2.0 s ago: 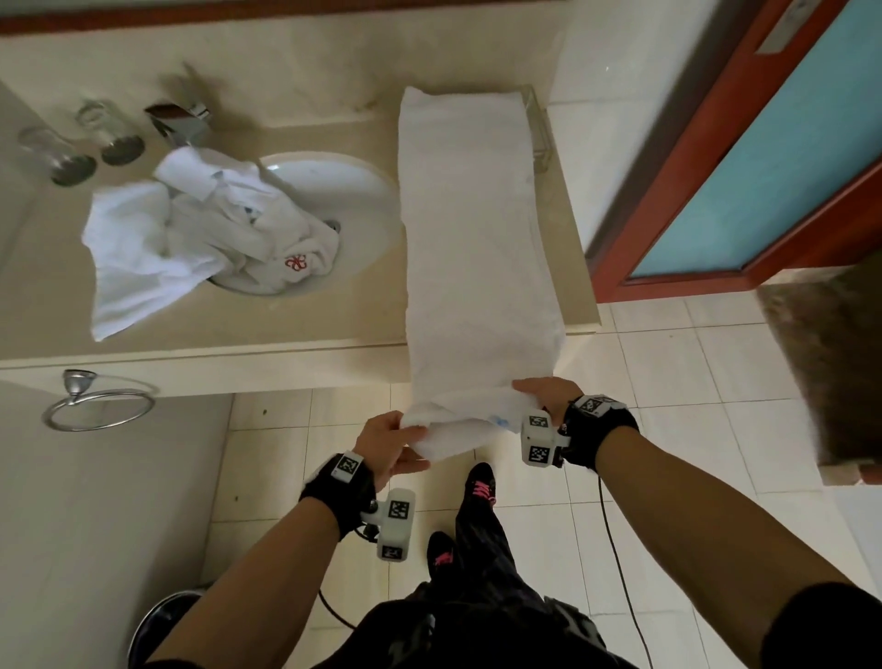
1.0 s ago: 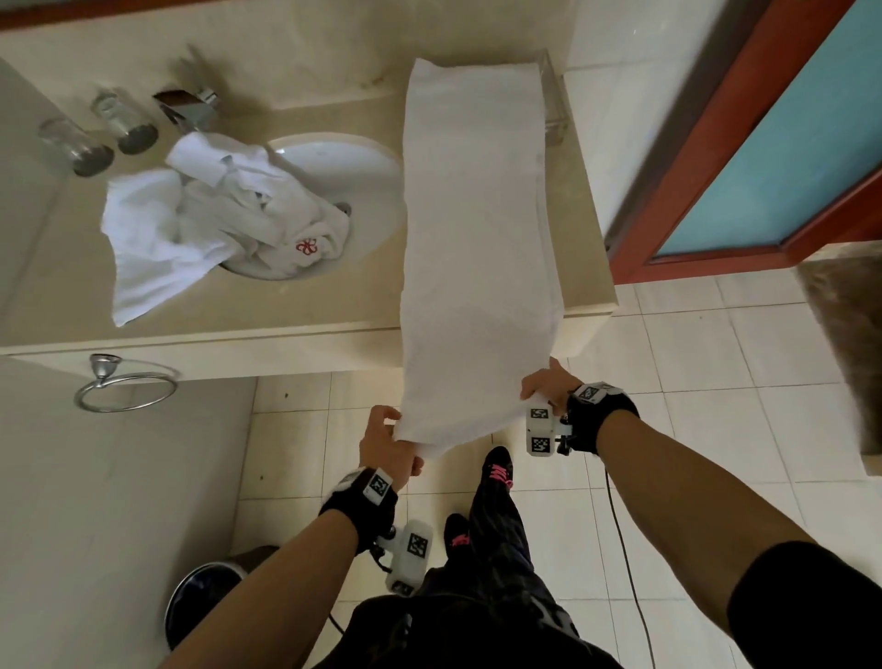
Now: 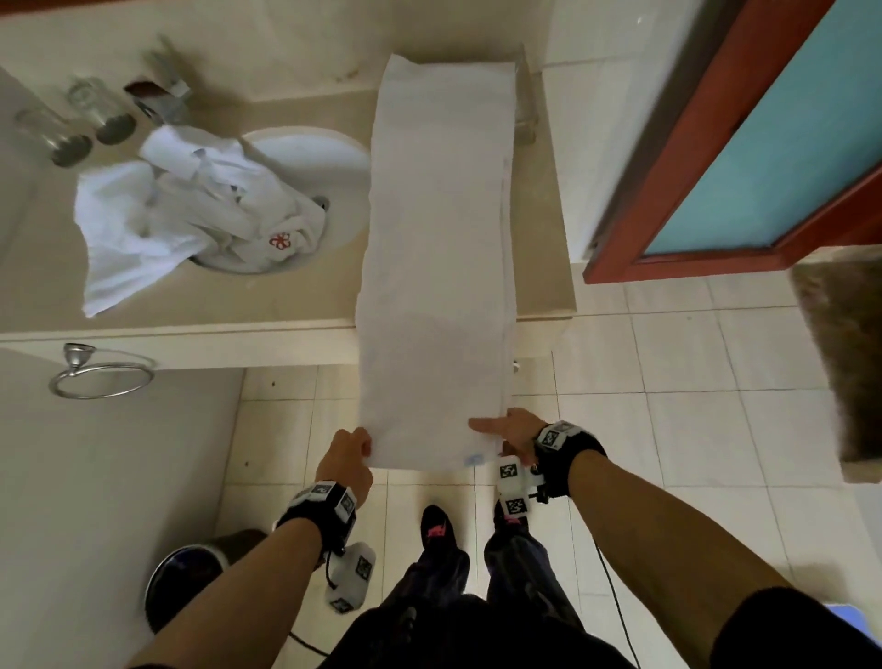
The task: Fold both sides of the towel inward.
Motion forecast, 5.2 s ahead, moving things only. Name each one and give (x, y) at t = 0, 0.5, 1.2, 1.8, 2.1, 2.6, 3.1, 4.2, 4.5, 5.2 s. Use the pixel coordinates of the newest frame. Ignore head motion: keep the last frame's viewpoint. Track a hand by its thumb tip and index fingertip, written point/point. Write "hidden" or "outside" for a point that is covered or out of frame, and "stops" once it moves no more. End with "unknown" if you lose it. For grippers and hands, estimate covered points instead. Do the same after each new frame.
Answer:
long white folded towel: (440, 269) (441, 256) (441, 228) (449, 230) (448, 228) (442, 228) (440, 227) (441, 212) stops
left hand: (352, 466)/(366, 450) (394, 450)/(393, 444) (387, 190)/(367, 179) (410, 163)/(395, 181) (409, 184)/(398, 193) (382, 130)/(375, 160) (393, 114)/(385, 127) (383, 87)/(385, 109) (395, 83)/(381, 100) (382, 68)/(380, 94)
right hand: (471, 424)/(477, 430) (507, 423)/(519, 425) (481, 186)/(498, 188) (516, 182)/(524, 187) (511, 159)/(516, 169) (488, 118)/(509, 145) (491, 117)/(516, 138) (500, 117)/(511, 149) (489, 121)/(506, 141) (481, 94)/(500, 91)

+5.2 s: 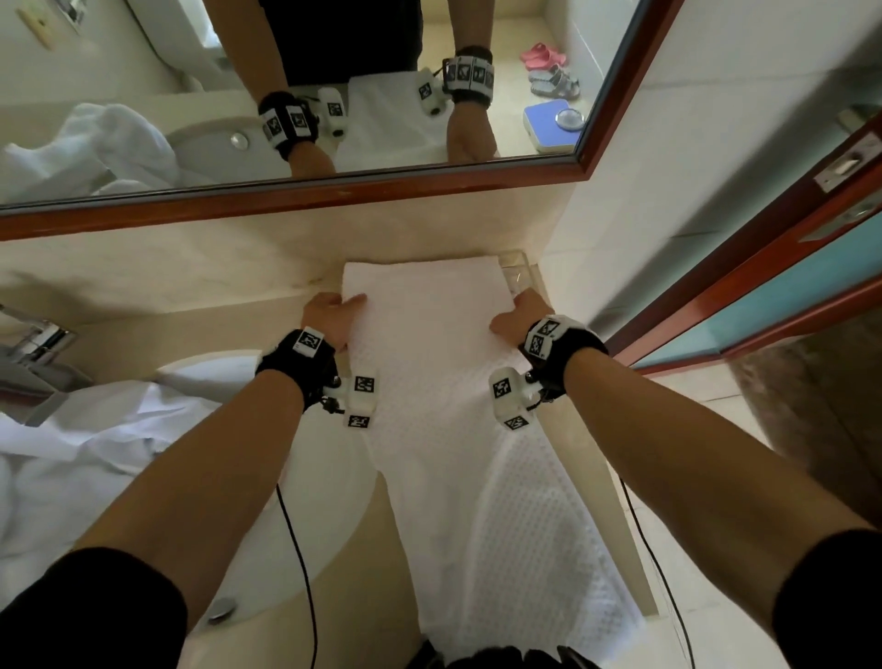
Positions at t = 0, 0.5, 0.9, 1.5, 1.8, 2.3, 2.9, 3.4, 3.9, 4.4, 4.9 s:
long white folded towel: (462, 462) (463, 469) (475, 484) (485, 503) (483, 511) (478, 518) (480, 528) (475, 521) (439, 420) (435, 412) (438, 427)
left hand: (362, 291)/(358, 312) (369, 309)/(334, 302) (378, 445)/(341, 433) outside outside/(449, 656) (402, 527)/(416, 525) (401, 543)/(369, 530) (379, 509)/(357, 467) (363, 396)/(319, 361) (383, 491)/(373, 491) (396, 541)/(363, 525)
right hand: (494, 322)/(510, 308) (496, 311)/(524, 296) (543, 431)/(547, 435) (588, 614)/(621, 581) (544, 584)/(566, 533) (536, 525)/(536, 517) (550, 502)/(538, 498) (554, 413)/(577, 405) (521, 348)/(531, 337) (498, 471)/(508, 450) (538, 515)/(542, 500)

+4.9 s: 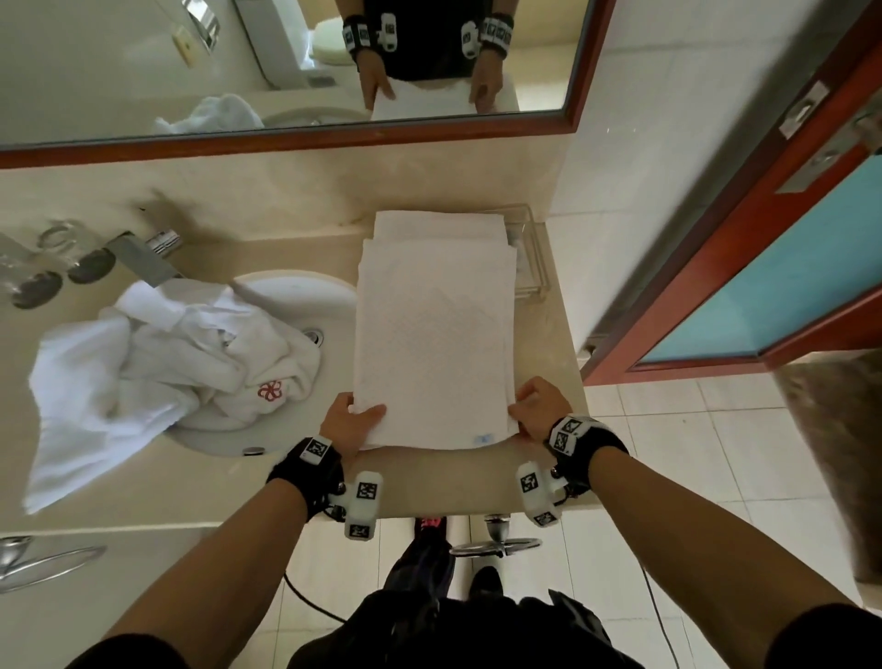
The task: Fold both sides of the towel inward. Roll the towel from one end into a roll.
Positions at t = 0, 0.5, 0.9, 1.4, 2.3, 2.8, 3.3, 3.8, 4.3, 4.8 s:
long white folded towel: (437, 334) (437, 335) (439, 333) (438, 333) (437, 355) (440, 372) (443, 367) (444, 359) stops
left hand: (389, 404)/(367, 400) (395, 442)/(358, 393) (364, 431)/(362, 405) (364, 435)/(369, 437) (390, 494)/(403, 471) (388, 544)/(409, 518) (400, 493)/(396, 487) (399, 478)/(379, 483) (414, 525)/(415, 498) (415, 488)/(414, 473)
right hand: (512, 411)/(517, 401) (486, 424)/(509, 409) (498, 410)/(503, 418) (504, 415)/(522, 406) (498, 465)/(483, 459) (536, 544)/(510, 526) (492, 487)/(494, 480) (490, 480)/(502, 456) (488, 527)/(474, 482) (478, 481)/(477, 476)

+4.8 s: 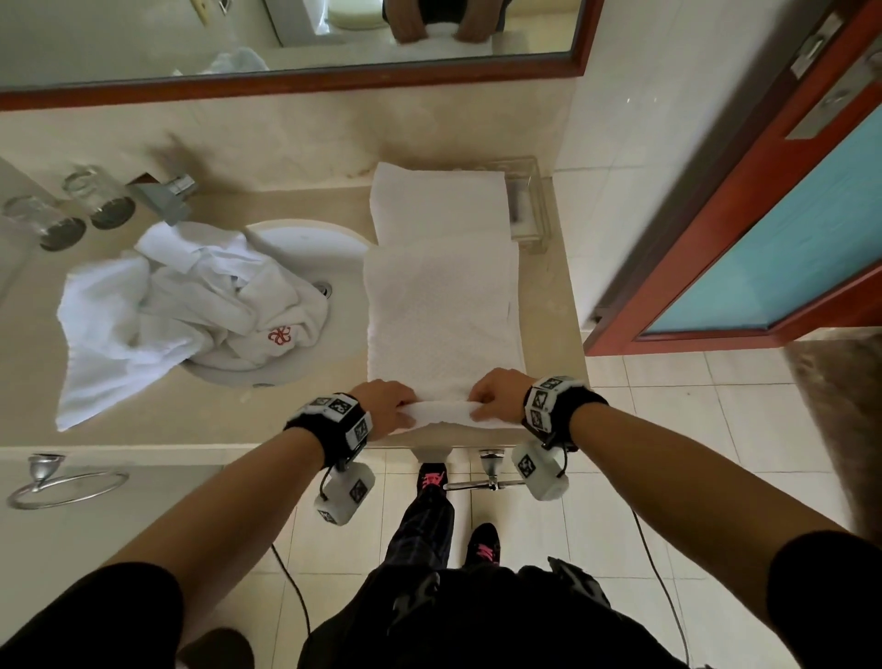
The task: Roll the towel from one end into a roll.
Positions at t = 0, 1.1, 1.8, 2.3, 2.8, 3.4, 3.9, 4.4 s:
left hand: (413, 418)/(413, 406) (443, 436)/(439, 408) (440, 431)/(441, 419) (446, 424)/(445, 401) (457, 418)/(452, 391) (466, 426)/(458, 410) (448, 436)/(447, 414) (451, 432)/(446, 410)
right hand: (473, 412)/(473, 410) (444, 445)/(460, 405) (451, 438)/(456, 413) (461, 437)/(461, 412) (466, 425)/(470, 412) (455, 426)/(460, 413) (466, 437)/(461, 403) (481, 437)/(477, 426)

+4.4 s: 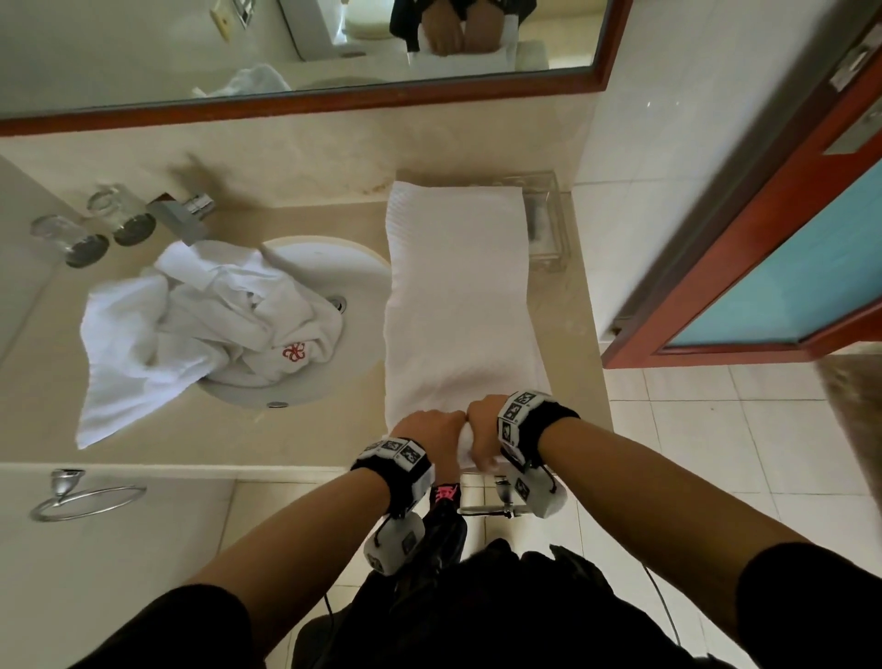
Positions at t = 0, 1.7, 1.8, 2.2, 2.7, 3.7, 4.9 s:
long white folded towel: (459, 324) (470, 351) (469, 352) (471, 348) (462, 340) (477, 324) (475, 324)
left hand: (466, 460)/(460, 435) (465, 344)/(454, 308) (456, 333)/(445, 300) (420, 260)/(406, 248) (401, 230)/(383, 241) (468, 331)/(477, 309) (475, 458)/(471, 419)
right hand: (496, 468)/(492, 454) (518, 505)/(522, 480) (522, 502)/(523, 477) (522, 489)/(515, 451) (506, 478)/(507, 454) (507, 473)/(514, 446) (506, 464)/(491, 411)

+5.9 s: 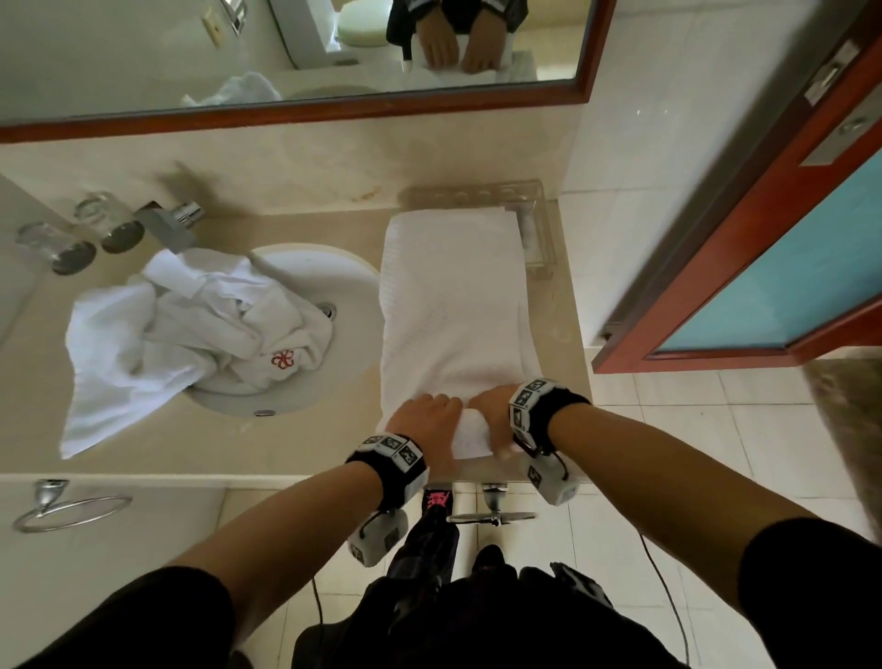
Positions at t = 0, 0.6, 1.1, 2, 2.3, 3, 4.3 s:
long white folded towel: (456, 335) (456, 337) (455, 345) (452, 354) (454, 358) (458, 362) (450, 363)
left hand: (470, 456)/(457, 414) (471, 459)/(456, 405) (453, 469)/(456, 424) (463, 459)/(453, 411) (449, 466)/(451, 412) (461, 455)/(450, 405) (457, 434)/(447, 378)
right hand: (500, 458)/(479, 427) (489, 456)/(472, 433) (466, 461)/(458, 413) (477, 459)/(470, 438) (466, 462)/(465, 436) (458, 460)/(460, 429) (454, 429)/(465, 415)

